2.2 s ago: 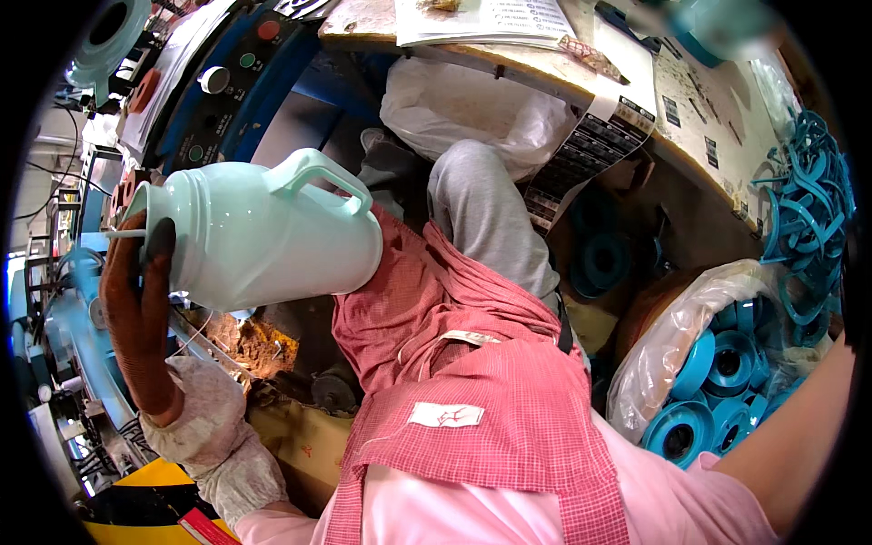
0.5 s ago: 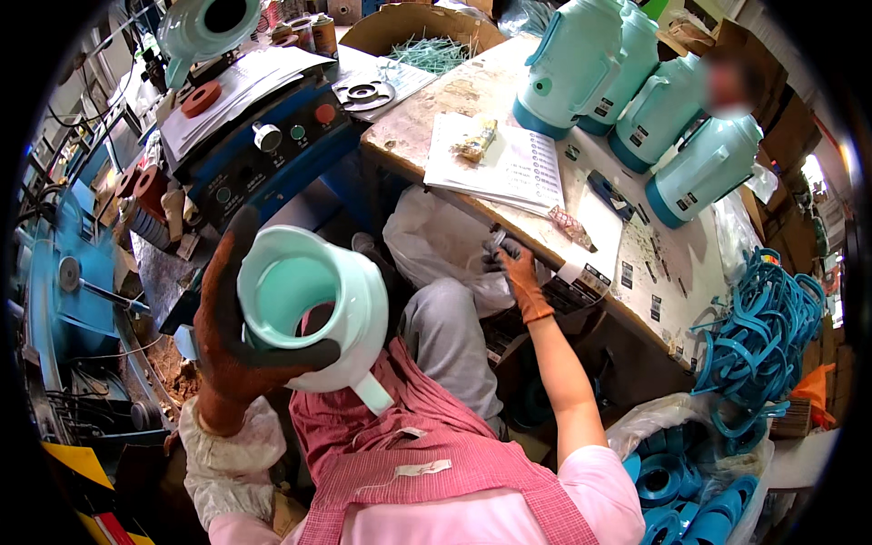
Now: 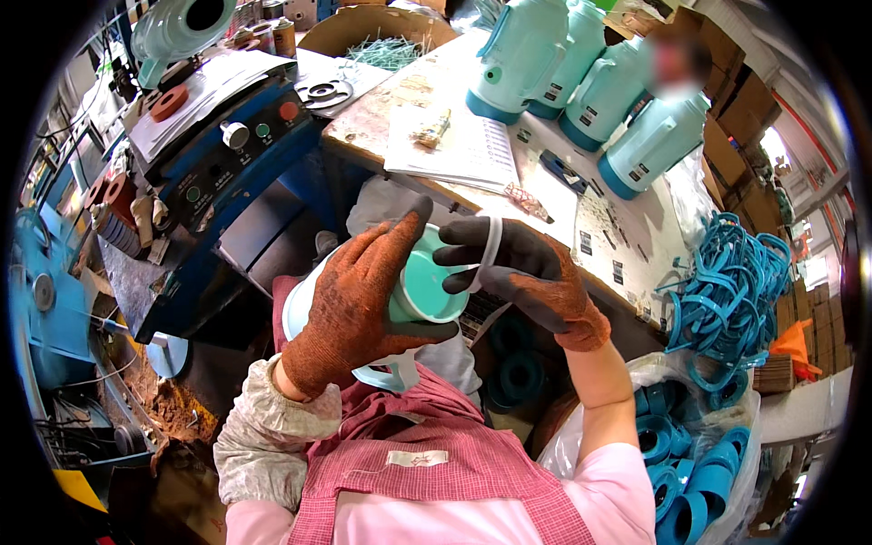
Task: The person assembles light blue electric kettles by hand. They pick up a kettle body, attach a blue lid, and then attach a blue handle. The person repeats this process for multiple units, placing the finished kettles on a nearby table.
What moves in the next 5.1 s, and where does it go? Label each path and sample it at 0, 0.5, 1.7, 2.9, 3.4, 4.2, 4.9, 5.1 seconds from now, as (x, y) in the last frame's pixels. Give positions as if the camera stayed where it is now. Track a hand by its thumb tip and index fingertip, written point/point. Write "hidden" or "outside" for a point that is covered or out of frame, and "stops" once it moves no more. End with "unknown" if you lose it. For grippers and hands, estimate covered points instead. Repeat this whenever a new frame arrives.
light blue kettle body with pink print: (361, 302) (362, 307) (348, 331) (342, 328) (378, 310) (378, 338) (363, 307) (362, 305)
small knife with wrapped grip: (529, 203) (529, 203) (529, 203) (520, 194) (508, 169) (485, 135) (378, 279) (378, 282)
translucent white sealing ring: (488, 253) (426, 310) hidden hidden hidden hidden hidden hidden
black rectangular sticker: hidden hidden (544, 252) (408, 393) hidden hidden hidden hidden
left hand: (437, 330)/(420, 210) (446, 352)/(442, 247) (281, 229)/(294, 224) (257, 228)/(275, 232) (368, 201)/(367, 195) (462, 210)/(471, 179) (334, 361)/(330, 264) (332, 359)/(339, 270)
right hand: (489, 268)/(462, 229) (441, 328)/(425, 304) (548, 257)/(549, 242) (507, 199)/(523, 198) (508, 188)/(509, 157) (488, 150)/(480, 126) (393, 324)/(378, 286) (396, 327)/(381, 289)

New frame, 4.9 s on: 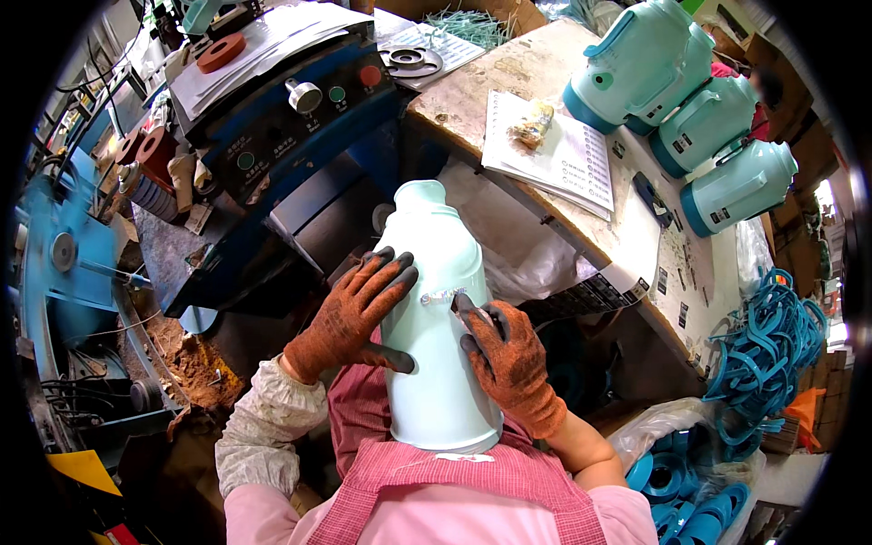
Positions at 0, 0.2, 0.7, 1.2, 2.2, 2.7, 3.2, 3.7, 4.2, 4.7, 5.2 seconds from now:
light blue kettle body with pink print: (436, 320) (435, 318) (445, 317) (445, 319) (572, 240) outside outside outside stops
light blue kettle body with green avocado print: (204, 11) (204, 11) (204, 11) (204, 11) outside (454, 308) (470, 351) (470, 351) (470, 351) (470, 351) (462, 339)
round blue screw-on lid: hidden hidden hidden hidden hidden hidden hidden hidden hidden (718, 341) (572, 195)
small knife with wrapped grip: (477, 313) (477, 316) (475, 322) (473, 306) hidden hidden hidden (627, 167) stops
left hand: (398, 378)/(411, 275) (398, 377)/(422, 285) (409, 377)/(425, 271) (405, 373)/(446, 294) outside (506, 420)/(516, 410) (362, 175)/(362, 130) (320, 132)/(316, 95) (334, 157)/(343, 118) (371, 166)/(370, 141) (461, 217)/(456, 205)
right hand: (471, 349)/(464, 310) (473, 352)/(466, 312) (477, 352)/(474, 314) (504, 321)/(492, 289) (676, 151)/(658, 121) outside outside (620, 256)/(638, 228) (702, 438)/(713, 442) (717, 386)/(731, 377) (633, 221)/(629, 190)

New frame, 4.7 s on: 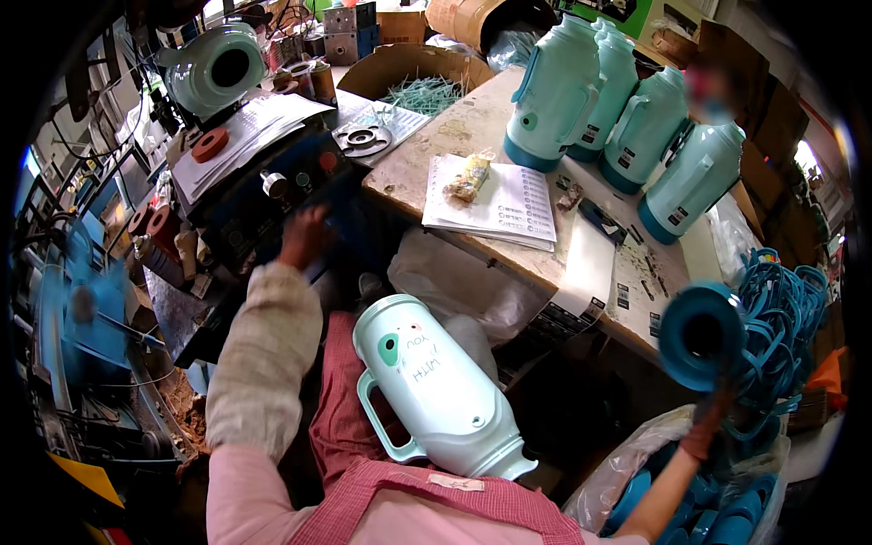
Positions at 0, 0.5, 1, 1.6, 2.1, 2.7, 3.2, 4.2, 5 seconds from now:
light blue kettle body with green avocado print: (436, 388) (378, 360) (391, 346) (376, 336) (383, 343) (378, 351) (365, 383) (446, 383) (418, 408)
round blue screw-on lid: (702, 337) (487, 230) (403, 252) (385, 237) (386, 254) (373, 267) (339, 278) (368, 258) (416, 313)
left hand: (333, 237)/(330, 214) (376, 266)/(373, 258) (338, 319)/(336, 212) (331, 312)/(349, 208) (344, 330)/(341, 222) (354, 334)/(339, 242) (350, 325)/(321, 254) (448, 366)/(468, 361) (359, 337)/(376, 318)
right hand: (710, 381)/(724, 368) (545, 239)/(542, 213) (463, 249)/(454, 209) (447, 228)/(437, 208) (461, 250)/(437, 215) (398, 312)/(410, 232) (350, 274)/(359, 240) (354, 247)/(379, 232) (702, 350)/(715, 340)

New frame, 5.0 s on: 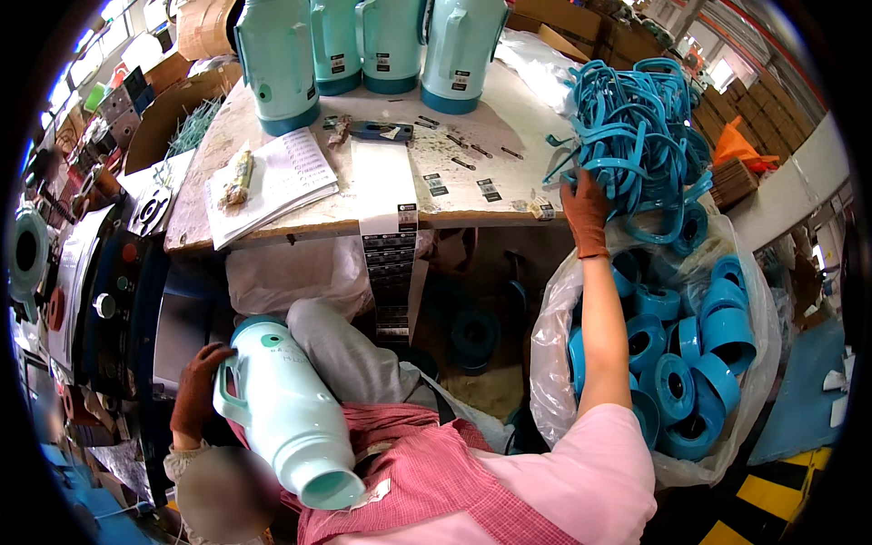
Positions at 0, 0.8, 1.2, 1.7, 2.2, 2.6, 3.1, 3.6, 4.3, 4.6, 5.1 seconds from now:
light blue kettle body with green avocado print: (289, 411) (292, 425) (292, 425) (291, 437) (288, 436) (252, 438) (274, 256) (482, 56) hidden hidden hidden
round blue screw-on lid: (259, 326) (246, 341) (236, 353) (231, 377) (227, 393) (283, 388) (413, 365) (453, 126) hidden hidden hidden
blue U-shaped handle: hidden (470, 83) (217, 258) (219, 376) (223, 375) (155, 308) (93, 152) (451, 36) hidden hidden hidden
left hand: (230, 379)/(231, 353) (277, 330)/(225, 236) (215, 371)/(209, 341) (260, 456)/(259, 450) (262, 441)/(267, 440) (184, 427)/(181, 408) (152, 225)/(161, 209) (228, 350)/(227, 329) outside outside outside
right hand: (569, 187)/(577, 170) (499, 93)/(469, 68) (328, 294)/(298, 264) (294, 403)/(272, 378) (291, 383)/(272, 361) (250, 329)/(225, 328) (366, 163)/(374, 93) (501, 64)/(524, 47) (470, 185)/(463, 174) (452, 174)/(454, 163) (443, 214)/(438, 204)

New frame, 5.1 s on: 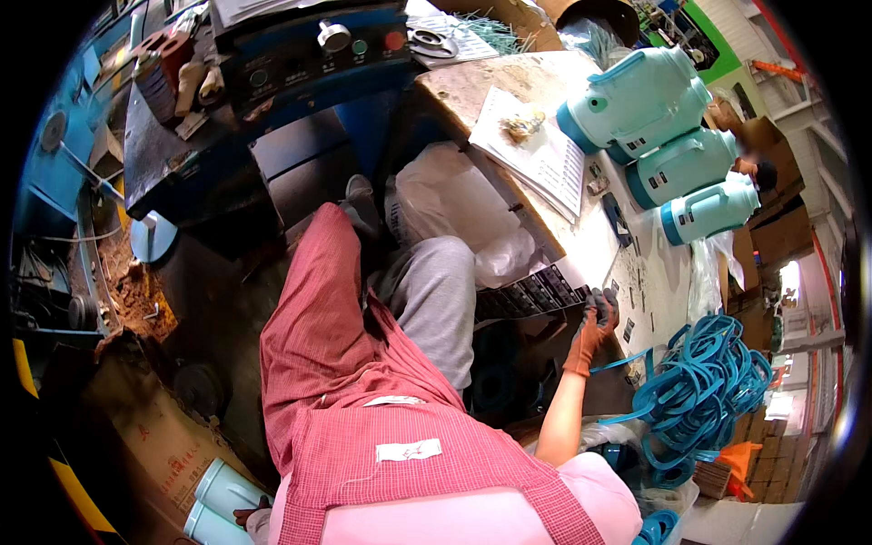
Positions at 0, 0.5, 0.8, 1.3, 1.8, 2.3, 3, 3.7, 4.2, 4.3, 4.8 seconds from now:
plain light blue kettle body: (234, 495) (197, 256) (356, 258) (390, 274) (371, 276) (350, 276) outside (454, 287) (443, 297) (443, 295) (465, 286)
assembled light blue kettle with blue base and handle: (627, 99) (627, 99) (642, 105) (667, 138) stops
translucent white sealing ring: hidden hidden hidden hidden hidden hidden hidden (575, 282) (486, 318) (485, 322) hidden
black rectangular sticker: (583, 294) (548, 133) (572, 110) (509, 293) (416, 346) (406, 385) hidden hidden hidden hidden hidden
left hand: (247, 502)/(230, 508) (149, 340)/(138, 316) (361, 274)/(363, 276) (400, 279)/(430, 271) (397, 134)/(385, 128) (334, 131)/(337, 142) outside (511, 339)/(536, 231) (495, 367)/(532, 272) (498, 372)/(536, 277) (483, 310)/(501, 256)
right hand: (590, 305)/(596, 297) (553, 123)/(552, 116) (572, 104)/(574, 100) (525, 281)/(526, 263) (421, 344)/(423, 307) (449, 327)/(456, 305) (441, 206)/(445, 204) (576, 305)/(568, 271) (496, 344)/(492, 317) (495, 343)/(492, 322) (588, 179)/(585, 158)

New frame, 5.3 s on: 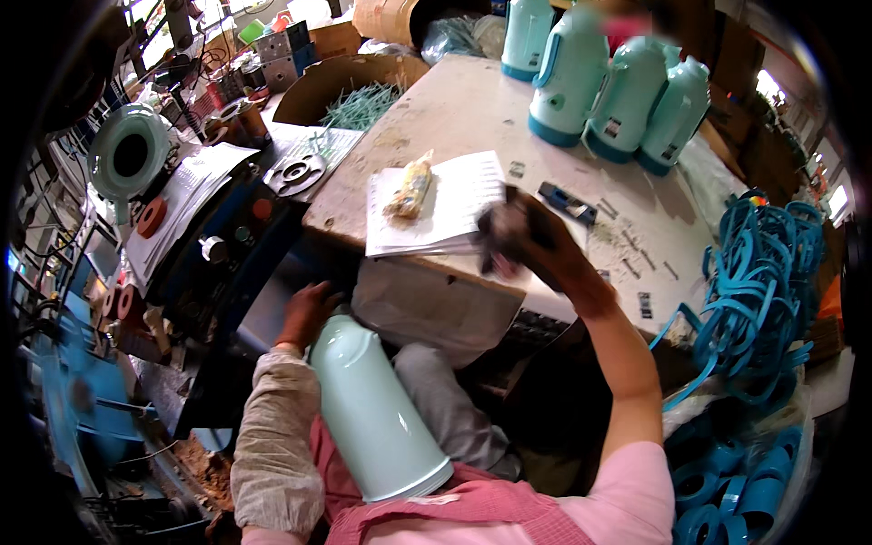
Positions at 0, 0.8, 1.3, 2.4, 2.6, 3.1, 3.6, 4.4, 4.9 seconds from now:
light blue kettle body with pink print: (128, 154) (128, 154) (128, 154) (128, 154) (128, 154) (128, 154) (129, 163) (386, 400) (386, 400)
plain light blue kettle body: (375, 409) (370, 419) (370, 419) (347, 387) (349, 387) (365, 409) (343, 164) (96, 176) (132, 148)
small knife with wrapped grip: (501, 245) (502, 226) (492, 196) (416, 382) (422, 377) (511, 164) stops
left hand: (339, 294)/(332, 291) (523, 337)/(532, 318) (468, 286)/(468, 255) (349, 438)/(327, 365) (346, 436)/(346, 378) (390, 432)/(411, 388) (171, 205)/(167, 200) (301, 282)/(294, 249) (255, 246)/(251, 223)
right hand: (510, 233)/(503, 220) (492, 234)/(487, 215) (479, 214)/(463, 194) (388, 398)/(362, 376) (403, 384)/(373, 367) (343, 303)/(349, 300) (510, 150)/(476, 59) (148, 175)/(119, 160) (405, 300)/(396, 265)

